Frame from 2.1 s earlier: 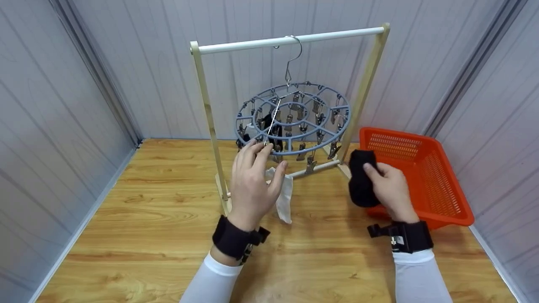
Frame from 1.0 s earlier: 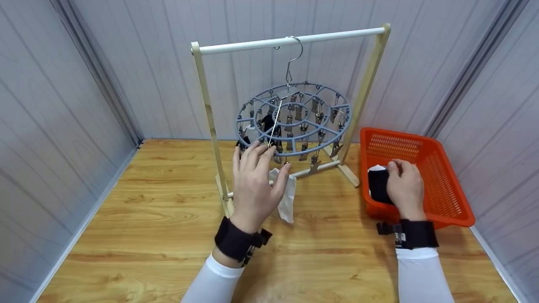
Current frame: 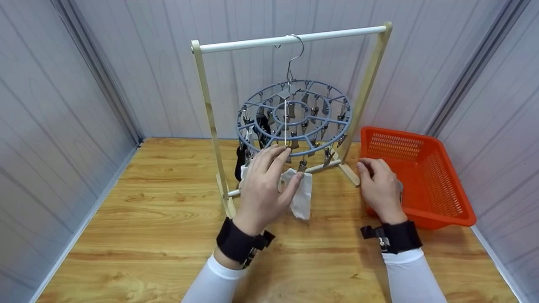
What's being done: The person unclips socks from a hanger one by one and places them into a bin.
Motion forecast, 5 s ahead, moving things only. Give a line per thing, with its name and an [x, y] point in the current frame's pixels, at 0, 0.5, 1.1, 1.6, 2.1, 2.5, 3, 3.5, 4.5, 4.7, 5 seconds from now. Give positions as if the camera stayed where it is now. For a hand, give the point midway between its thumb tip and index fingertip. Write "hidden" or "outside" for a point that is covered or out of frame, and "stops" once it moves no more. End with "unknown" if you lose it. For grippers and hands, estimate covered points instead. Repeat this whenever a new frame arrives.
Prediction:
white sock: [302, 194] [302, 194] [302, 194] [313, 189] [315, 196] [313, 199] [314, 202] [314, 206] [308, 207] stops
left hand: [293, 159] [288, 157] [283, 157] [289, 160] [291, 161] [290, 159] [297, 168] stops
right hand: [356, 160] [343, 164] [316, 175] [311, 184] [307, 189] [307, 195] [306, 196] [303, 198] [298, 200] stops

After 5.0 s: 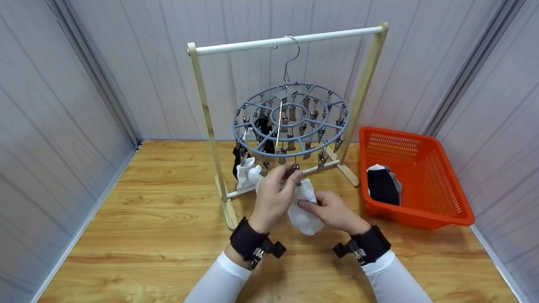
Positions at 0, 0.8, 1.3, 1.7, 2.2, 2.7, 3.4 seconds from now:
white sock: [304, 208] [305, 209] [305, 209] [308, 208] [315, 203] [318, 201] [325, 192]
left hand: [297, 168] [298, 169] [297, 168] [296, 167] [296, 168] [291, 166] [268, 151]
right hand: [295, 202] [297, 201] [298, 202] [300, 201] [311, 197] [312, 194] [321, 183]

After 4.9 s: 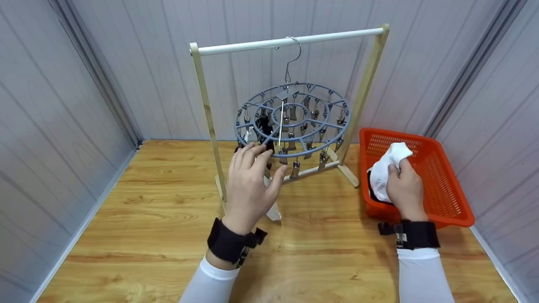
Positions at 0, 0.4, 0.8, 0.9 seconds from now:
white sock: [386, 172] [380, 181] [375, 183] [375, 183]
right hand: [392, 168] [391, 164] [386, 160] [382, 159]

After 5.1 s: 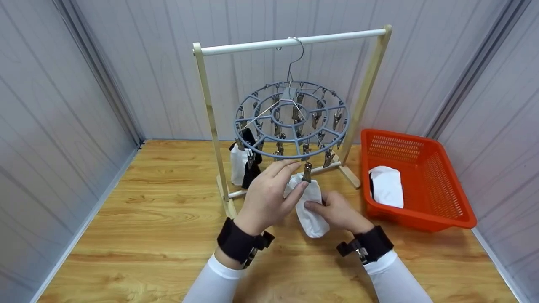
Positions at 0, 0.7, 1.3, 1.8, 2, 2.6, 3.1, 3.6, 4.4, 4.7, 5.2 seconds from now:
white sock: [311, 209] [312, 213] [309, 213] [309, 211] [311, 209] [309, 206] [310, 206] [313, 206] [323, 202] [326, 200] [335, 192]
left hand: [301, 172] [304, 172] [301, 171] [299, 172] [300, 172] [299, 173] [298, 172] [297, 172] [301, 169] [295, 164] [281, 155]
right hand: [303, 205] [299, 206] [298, 204] [299, 204] [300, 204] [299, 199] [300, 199] [304, 200] [314, 193] [317, 190] [329, 184]

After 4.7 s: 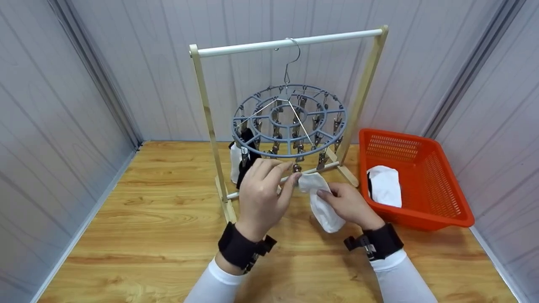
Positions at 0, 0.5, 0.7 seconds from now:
white sock: [323, 204] [333, 196] [339, 192]
left hand: [292, 166] [278, 157] [280, 158]
right hand: [315, 191] [327, 185] [335, 180]

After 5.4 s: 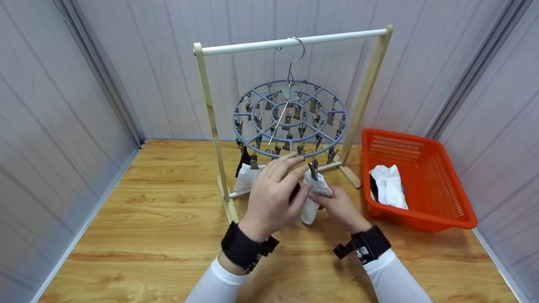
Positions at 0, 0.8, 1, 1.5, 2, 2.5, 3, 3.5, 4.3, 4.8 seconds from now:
white sock: [313, 198] [308, 205] [306, 208] [306, 212] [308, 210] [308, 208] [309, 207] [312, 207] [332, 197] [343, 190]
left hand: [306, 173] [298, 173] [297, 170] stops
right hand: [306, 191] [301, 193] [299, 195] [299, 199] [300, 197] [301, 195] [302, 195] [305, 197] [326, 182] [338, 177]

